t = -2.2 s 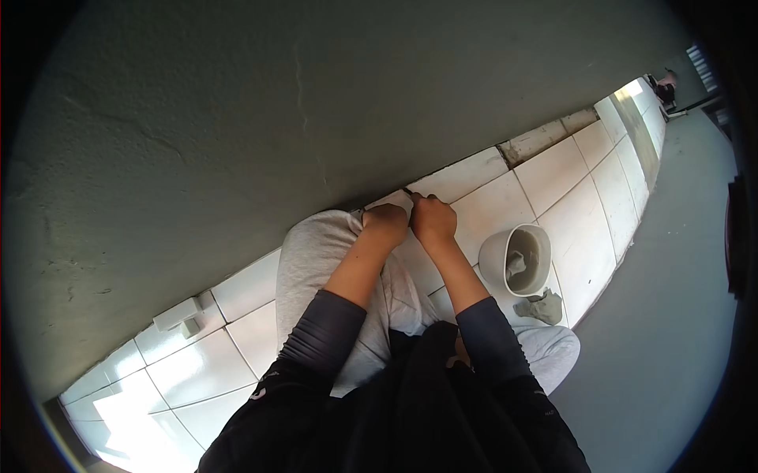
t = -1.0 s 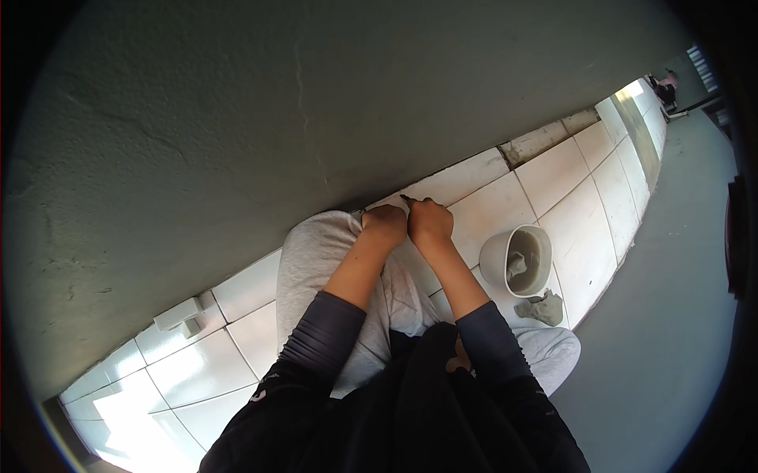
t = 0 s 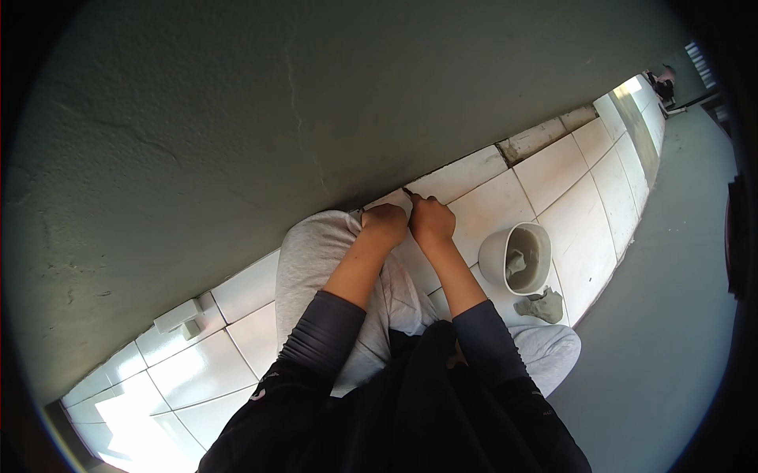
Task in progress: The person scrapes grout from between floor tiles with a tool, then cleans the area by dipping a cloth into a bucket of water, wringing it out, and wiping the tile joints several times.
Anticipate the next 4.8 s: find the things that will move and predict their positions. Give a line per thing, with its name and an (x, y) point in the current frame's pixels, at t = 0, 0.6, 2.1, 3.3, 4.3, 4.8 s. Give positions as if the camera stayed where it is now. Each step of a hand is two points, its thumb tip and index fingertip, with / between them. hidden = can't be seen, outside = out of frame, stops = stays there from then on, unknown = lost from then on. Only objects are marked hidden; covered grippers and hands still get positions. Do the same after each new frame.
small narrow scraping tool: (411, 195) (423, 194) (425, 190) (427, 186) (429, 191) (427, 193)
right hand: (423, 210)/(419, 202) (433, 205)/(428, 199) (432, 204)/(427, 194) (436, 200)/(432, 192) (438, 199)/(437, 198) (439, 205)/(436, 197)

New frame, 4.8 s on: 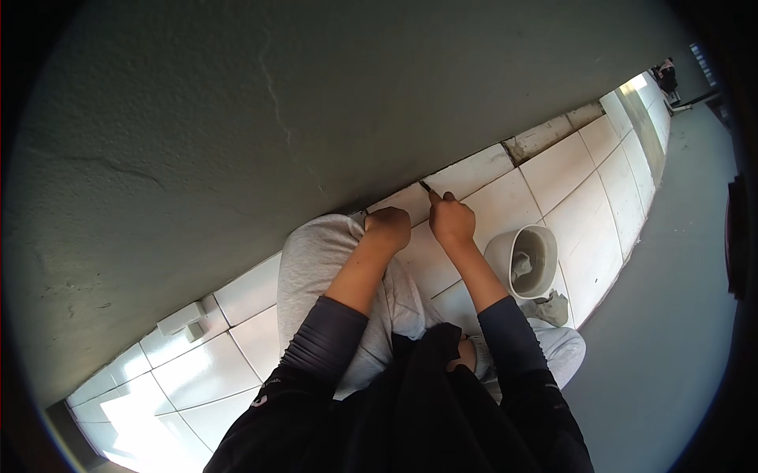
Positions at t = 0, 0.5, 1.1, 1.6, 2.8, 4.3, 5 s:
small narrow scraping tool: (431, 192) (431, 192) (444, 187) (447, 185) (445, 186) (422, 198) (445, 189)

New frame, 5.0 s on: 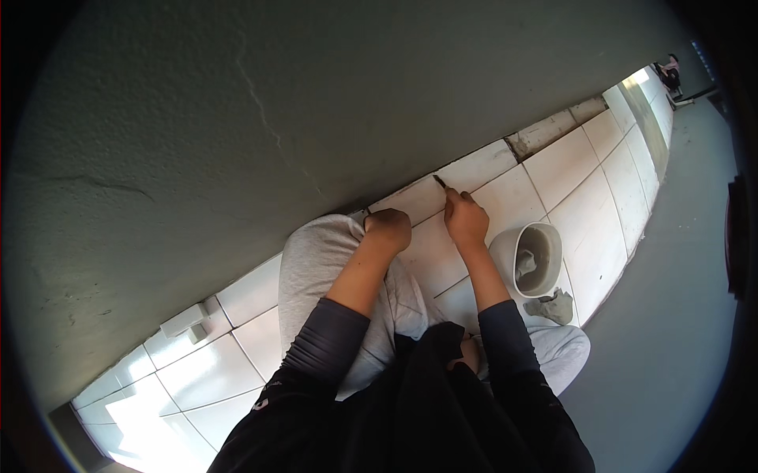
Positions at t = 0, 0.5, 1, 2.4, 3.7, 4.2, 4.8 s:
right hand: (447, 205)/(442, 193) (457, 199)/(455, 190) (459, 198)/(455, 186) (459, 198)/(457, 186) (456, 199)/(453, 187) (458, 197)/(455, 185) (453, 201)/(451, 190)

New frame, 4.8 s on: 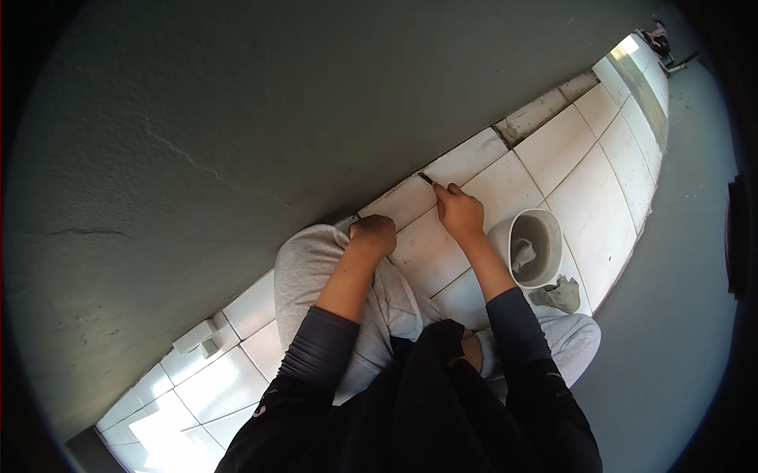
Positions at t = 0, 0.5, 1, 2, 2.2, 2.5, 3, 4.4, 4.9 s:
small narrow scraping tool: (432, 183) (461, 192) (558, 232) (516, 208) (470, 180) (461, 166) (463, 162) (444, 174) (445, 173)
small white bucket: (528, 248) (528, 248) (529, 244) (546, 233) stops
left hand: (382, 238)/(380, 235) (421, 228)/(412, 219) (501, 251)/(488, 226) (466, 238)/(463, 212) (468, 241)/(466, 216) stops
right hand: (447, 196)/(443, 185) (479, 209)/(474, 195) (565, 249)/(563, 236) (526, 221)/(523, 204) (475, 193)/(473, 180) (467, 179)/(466, 169) (464, 180)/(462, 169) (456, 187)/(452, 176) (457, 186)/(454, 176)

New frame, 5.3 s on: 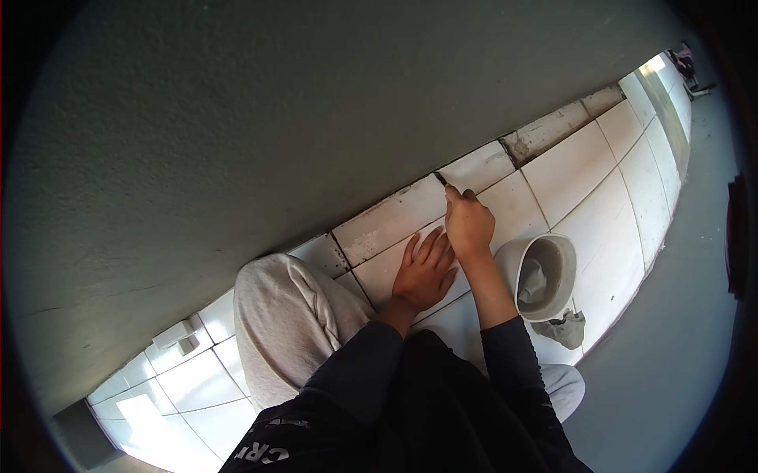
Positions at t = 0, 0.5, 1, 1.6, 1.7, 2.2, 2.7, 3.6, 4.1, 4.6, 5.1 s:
right hand: (445, 206)/(444, 194) (455, 200)/(455, 189) (449, 203)/(449, 193) (446, 199)/(449, 199) (447, 196)/(450, 196) (450, 200)/(449, 191) (452, 198)/(451, 193) (448, 196)/(448, 191) (451, 195)/(451, 192) (454, 193)/(453, 189) (457, 191)/(455, 188)

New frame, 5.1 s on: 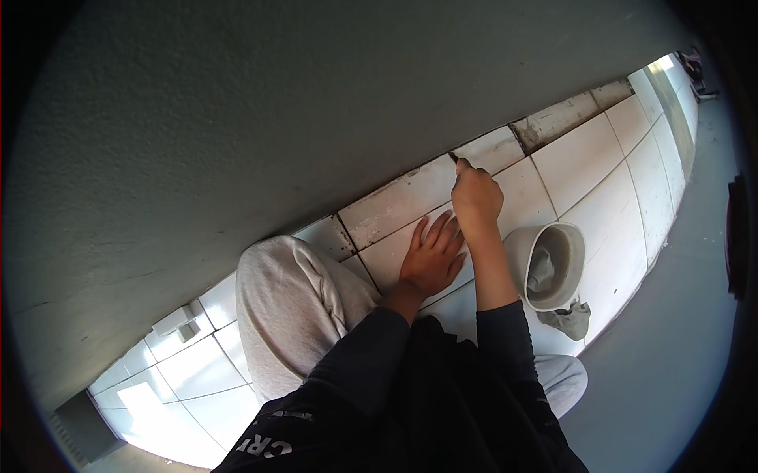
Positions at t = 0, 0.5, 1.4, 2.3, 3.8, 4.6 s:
small narrow scraping tool: (456, 161) (457, 160) (435, 177) (448, 170) (446, 171) (436, 175)
right hand: (465, 174)/(463, 171) (466, 176)/(465, 173) (450, 191)/(449, 185) (448, 196)/(446, 184) (447, 195)/(445, 187) (443, 194)/(443, 190)

